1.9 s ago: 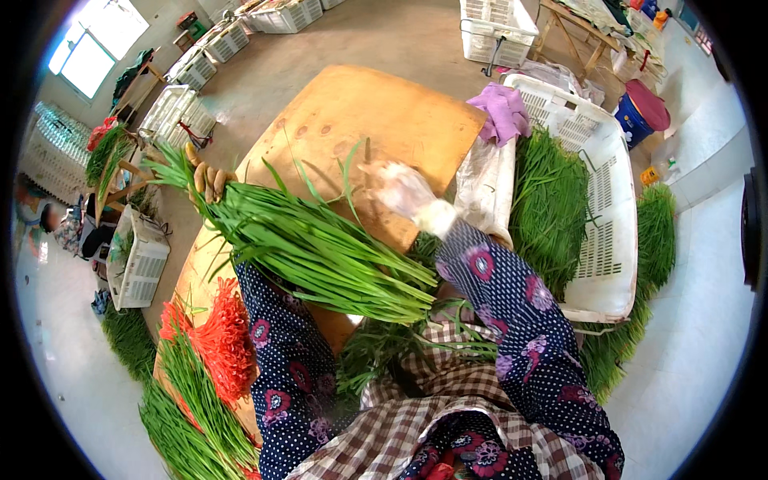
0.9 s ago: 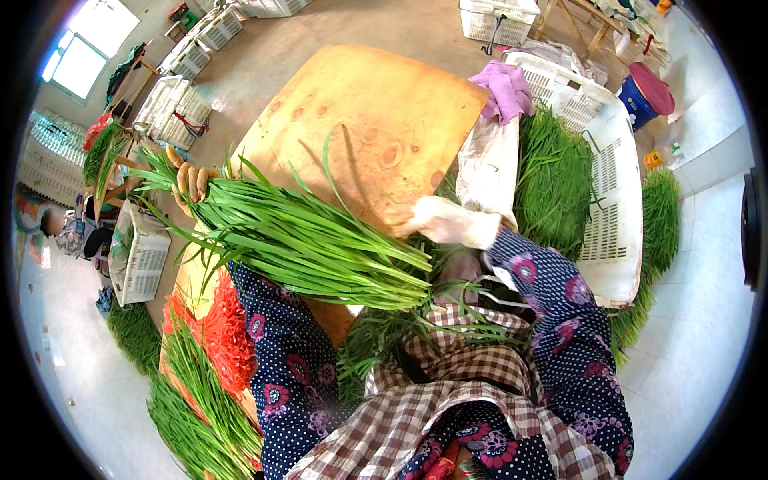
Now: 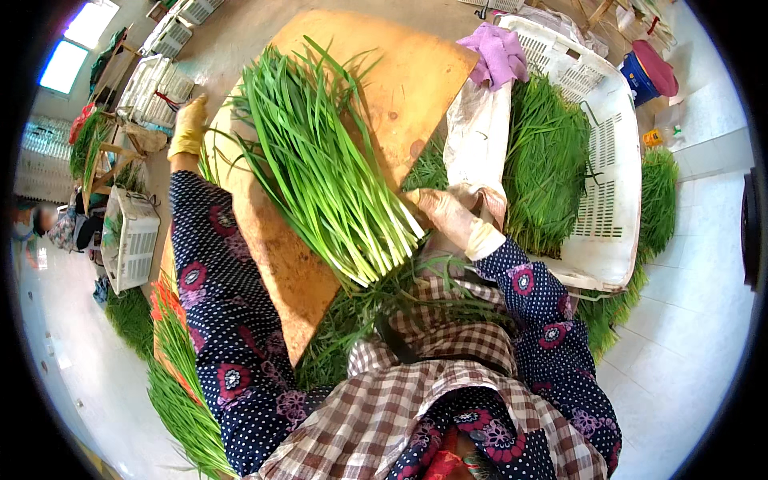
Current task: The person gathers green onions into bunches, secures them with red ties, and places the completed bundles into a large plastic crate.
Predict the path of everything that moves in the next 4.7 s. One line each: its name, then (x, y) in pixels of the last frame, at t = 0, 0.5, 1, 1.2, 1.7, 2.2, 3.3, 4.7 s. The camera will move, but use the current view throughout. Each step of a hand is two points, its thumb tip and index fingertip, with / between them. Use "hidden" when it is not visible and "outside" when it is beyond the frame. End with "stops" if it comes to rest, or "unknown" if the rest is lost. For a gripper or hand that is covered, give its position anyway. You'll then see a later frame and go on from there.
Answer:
large bunch of green onions: (326, 174) (326, 174) (322, 168) (328, 156) (328, 154) (319, 144) (309, 136) (300, 153)
left hand: (203, 93)/(206, 96) (284, 214)/(298, 225) (308, 191)/(298, 183) (312, 184)/(295, 177) (300, 185)/(284, 185) (357, 171)/(351, 165) (358, 176)/(375, 174) (159, 341)/(150, 330)
right hand: (413, 195)/(403, 200) (397, 181)/(396, 188) (391, 218)/(390, 206) (401, 250)/(405, 249) (386, 178)/(416, 138) (359, 217)/(384, 153) (380, 214)/(389, 139) (217, 278)/(214, 263)

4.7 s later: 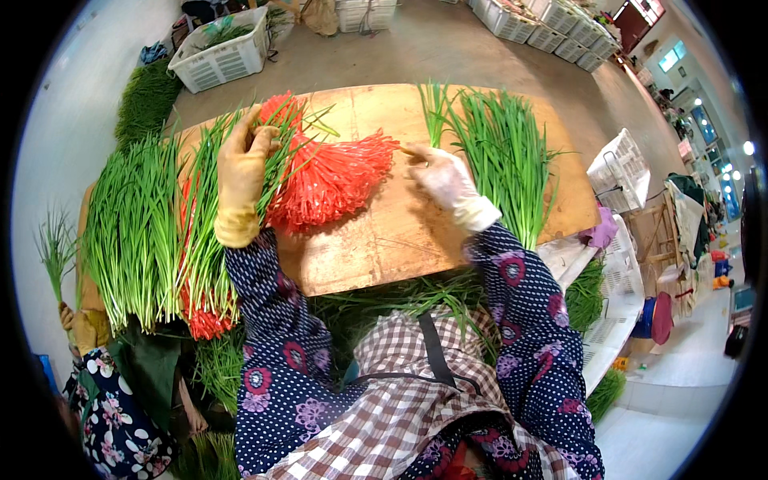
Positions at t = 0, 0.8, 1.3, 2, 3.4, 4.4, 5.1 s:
large bunch of green onions: (506, 166) (506, 166) (506, 166) (506, 166) (507, 170) (521, 71) (568, 125)
single red tie: hidden (346, 161) (477, 164) (509, 194) (472, 197) (535, 156) (542, 165)
left hand: (268, 130)/(262, 111) (317, 144)/(314, 128) (310, 143)/(308, 130) (463, 207)/(446, 193) (516, 216)/(512, 213) (536, 87)/(543, 88) (575, 144)/(570, 145)
right hand: (410, 167)/(407, 154) (344, 170)/(349, 161) (528, 184)/(521, 181) (549, 218)/(549, 219) (515, 203)/(510, 203) (560, 183)/(558, 187) (567, 187)/(564, 186)

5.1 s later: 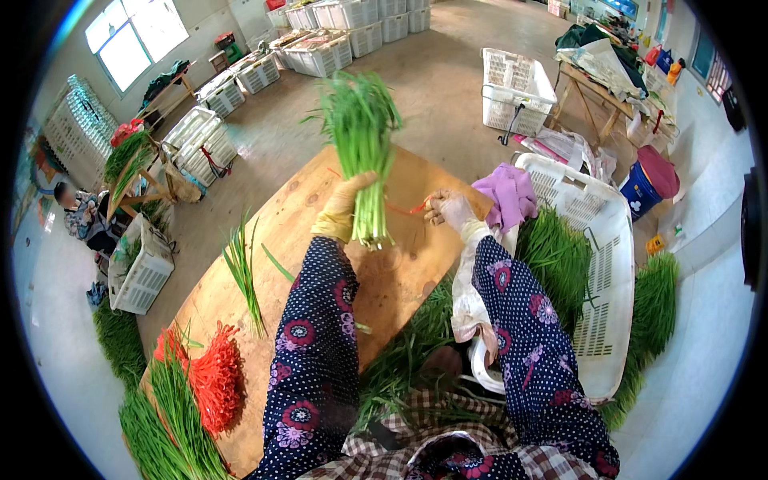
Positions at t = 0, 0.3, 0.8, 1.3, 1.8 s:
large bunch of green onions: (364, 154) (391, 185) (380, 182) (385, 184) (379, 185)
single red tie: (386, 206) (396, 211) (361, 211) (364, 211) (373, 207)
left hand: (373, 177)/(377, 177) (394, 213)/(369, 177) (384, 219)/(351, 181) (394, 212)/(358, 177) (339, 205)/(338, 193)

